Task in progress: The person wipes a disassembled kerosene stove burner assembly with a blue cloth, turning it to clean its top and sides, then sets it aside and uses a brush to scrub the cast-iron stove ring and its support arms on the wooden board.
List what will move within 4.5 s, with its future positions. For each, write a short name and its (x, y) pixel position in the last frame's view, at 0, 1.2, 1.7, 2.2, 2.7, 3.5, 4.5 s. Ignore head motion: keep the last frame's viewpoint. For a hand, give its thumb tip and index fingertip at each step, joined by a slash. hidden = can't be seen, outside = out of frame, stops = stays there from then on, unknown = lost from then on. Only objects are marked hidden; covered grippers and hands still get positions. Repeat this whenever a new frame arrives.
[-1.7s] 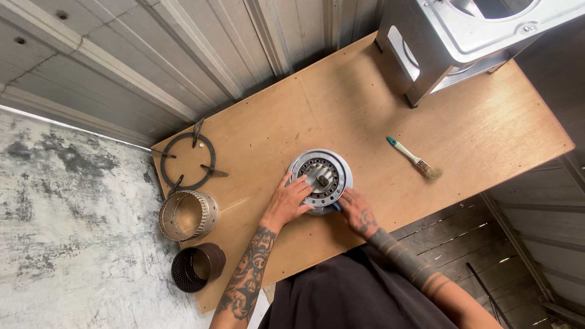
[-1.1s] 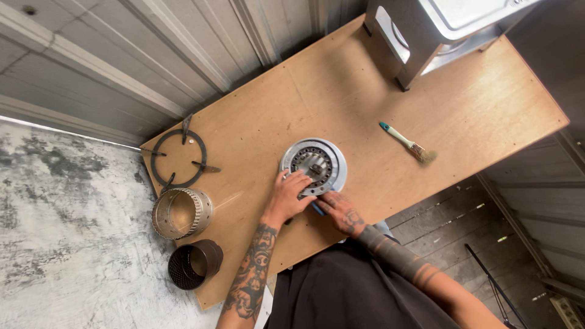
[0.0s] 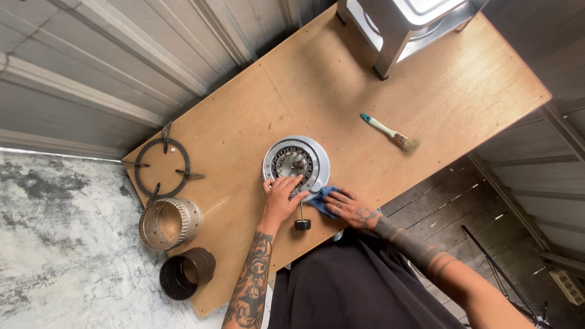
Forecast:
blue cloth: (323, 201) (337, 166) (331, 170) (310, 201) (315, 202) (319, 203) (338, 179)
left hand: (307, 193)/(301, 177) (312, 192)/(305, 176) (319, 185)/(308, 172) (293, 192)/(296, 171) (300, 194)/(297, 178) (302, 203)/(300, 184) (308, 202)/(303, 183)
right hand: (337, 211)/(322, 199) (339, 173)/(335, 157) (331, 186)/(326, 173) (316, 211)/(302, 196) (323, 217)/(313, 208) (327, 213)/(311, 200) (340, 188)/(334, 169)

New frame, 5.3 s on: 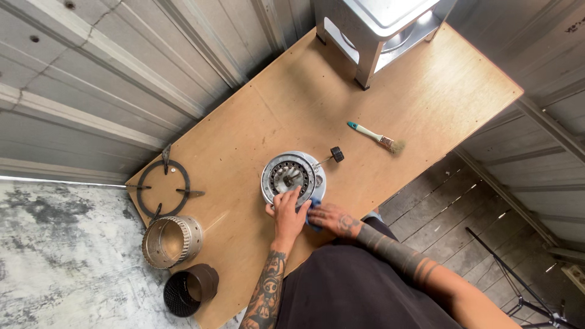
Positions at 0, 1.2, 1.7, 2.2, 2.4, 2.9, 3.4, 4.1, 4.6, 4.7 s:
silver stove burner assembly: (292, 180) (290, 182) (292, 164) (292, 155) (316, 140) (315, 144) (304, 132) (288, 140) (276, 187) (270, 191)
blue cloth: (314, 213) (344, 179) (302, 153) (327, 106) (297, 120) (339, 93) (343, 100) (325, 169) (280, 94) (280, 106)
left hand: (308, 202)/(300, 188) (277, 186)/(273, 182) (259, 172)/(275, 166) (262, 173)/(276, 166) (286, 161)/(300, 157) (287, 164)/(301, 162) (284, 153)/(298, 152) (266, 160)/(282, 163) (238, 193)/(251, 195) (236, 198)/(248, 200)
right hand: (317, 219)/(304, 211) (352, 190)/(345, 175) (317, 162)/(294, 149) (345, 114)/(325, 98) (308, 140)/(288, 119) (362, 101)/(347, 97) (357, 107)/(338, 93) (342, 176)/(323, 166) (288, 117)/(275, 99) (271, 108)/(275, 110)

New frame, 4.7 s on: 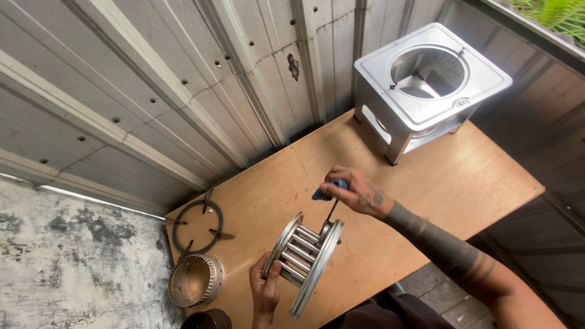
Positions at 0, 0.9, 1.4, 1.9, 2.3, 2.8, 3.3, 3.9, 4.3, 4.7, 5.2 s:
silver stove burner assembly: (304, 257) (321, 247) (342, 171) (343, 131) (340, 127) stops
blue cloth: (330, 189) (351, 188) (392, 203) (366, 178) (363, 168) (366, 167) (380, 161) (308, 212) (271, 255) (285, 248) (359, 214)
left hand: (275, 260)/(283, 263) (311, 255)/(307, 245) (327, 169)/(336, 159) (326, 141)/(333, 119) (324, 139)/(328, 116) (327, 138)/(331, 116) (336, 148)/(331, 127) (289, 235)/(279, 221) (242, 287)/(234, 275) (265, 267)/(257, 253) (347, 231)/(343, 217)
right hand: (323, 191)/(324, 191) (344, 179)/(348, 185) (395, 183)/(382, 188) (370, 157)/(364, 155) (364, 146)/(358, 143) (367, 143)/(362, 141) (379, 147)/(381, 137) (297, 213)/(293, 203) (255, 265)/(248, 251) (272, 258)/(264, 241) (357, 217)/(355, 200)

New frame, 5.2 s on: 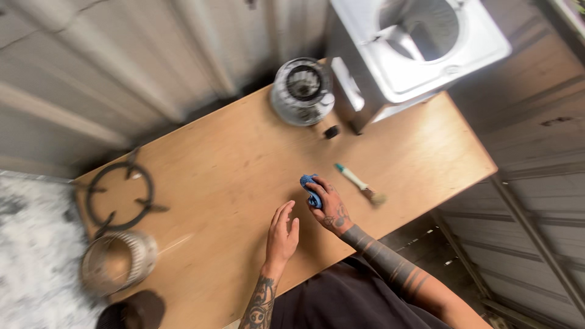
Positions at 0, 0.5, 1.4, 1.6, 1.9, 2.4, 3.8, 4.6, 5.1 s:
blue cloth: (312, 191) (397, 167) (397, 160) stops
cast-iron stove ring with support arms: (119, 196) (119, 196) (119, 196) (119, 196) (119, 196) (123, 181) (299, 206) (299, 196) (296, 195)
paintbrush with teal-tipped handle: (359, 184) (359, 184) (359, 184) (359, 184) (359, 184) (359, 184) (359, 184) (339, 169) (297, 189)
left hand: (296, 219)/(293, 201) (390, 192)/(392, 175) (254, 208)/(249, 196) (210, 223)/(203, 213) (180, 233)/(170, 224) (187, 232)/(176, 223) (284, 239)/(285, 228) (281, 235)/(274, 231) (278, 234)/(272, 230)
right hand: (309, 202)/(308, 182) (399, 183)/(396, 159) (292, 194)/(283, 183) (240, 203)/(233, 195) (174, 206)/(168, 197) (157, 191)/(156, 184) (332, 223)/(330, 219) (339, 173)/(339, 165) (296, 194)/(296, 186)

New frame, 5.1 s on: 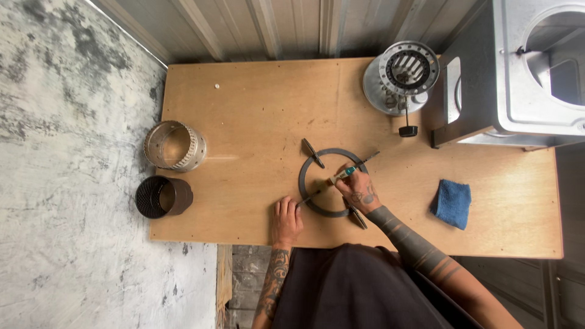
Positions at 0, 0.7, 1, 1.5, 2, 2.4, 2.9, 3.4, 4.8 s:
paintbrush with teal-tipped handle: (338, 177) (315, 191) (321, 183) (317, 187) (328, 195) (319, 200) (322, 191) (309, 178) (290, 192)
left hand: (299, 206)/(296, 201) (300, 204)/(296, 199) (299, 204)/(295, 199) (291, 209)/(287, 203) (289, 209)/(287, 205) (290, 208)/(287, 204) (290, 208)/(286, 204) (290, 207)/(287, 203) (288, 205)/(284, 199)
right hand: (335, 181)/(338, 174) (319, 191)/(320, 189) (320, 187)/(321, 184) (323, 188)/(323, 187) (325, 197)/(328, 195) (326, 213)/(317, 205) (322, 201)/(316, 196) (304, 185)/(304, 180) (290, 199)/(287, 195)

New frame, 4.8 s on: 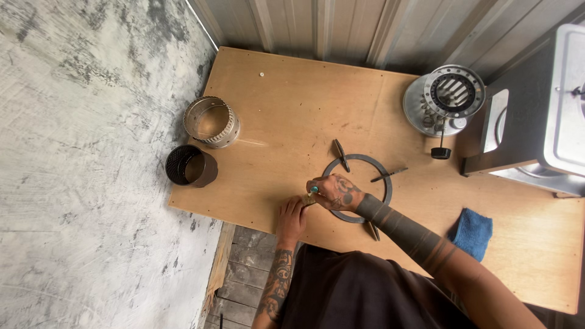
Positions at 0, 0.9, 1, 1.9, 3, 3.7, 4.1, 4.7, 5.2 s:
cast-iron stove ring with support arms: (356, 187) (356, 190) (356, 190) (355, 191) (355, 191) (355, 193) (354, 196) (353, 199) (346, 202)
paintbrush with teal-tipped handle: (312, 194) (326, 190) (352, 186) (338, 161) (373, 149) (394, 169) (390, 190) (415, 198) (412, 193)
left hand: (307, 206)/(303, 199) (308, 207)/(304, 201) (308, 207)/(304, 203) (324, 203)/(319, 198) (325, 203)/(324, 194) (324, 204)/(326, 196) (324, 206)/(325, 198) (350, 214)/(355, 192) (362, 213)/(374, 189)
right hand: (313, 199)/(311, 195) (328, 192)/(328, 189) (350, 185)/(353, 183) (339, 165)/(338, 159) (373, 147)/(374, 145) (392, 171)/(399, 166) (394, 191)/(394, 188) (419, 199)/(422, 200) (419, 196)/(421, 196)

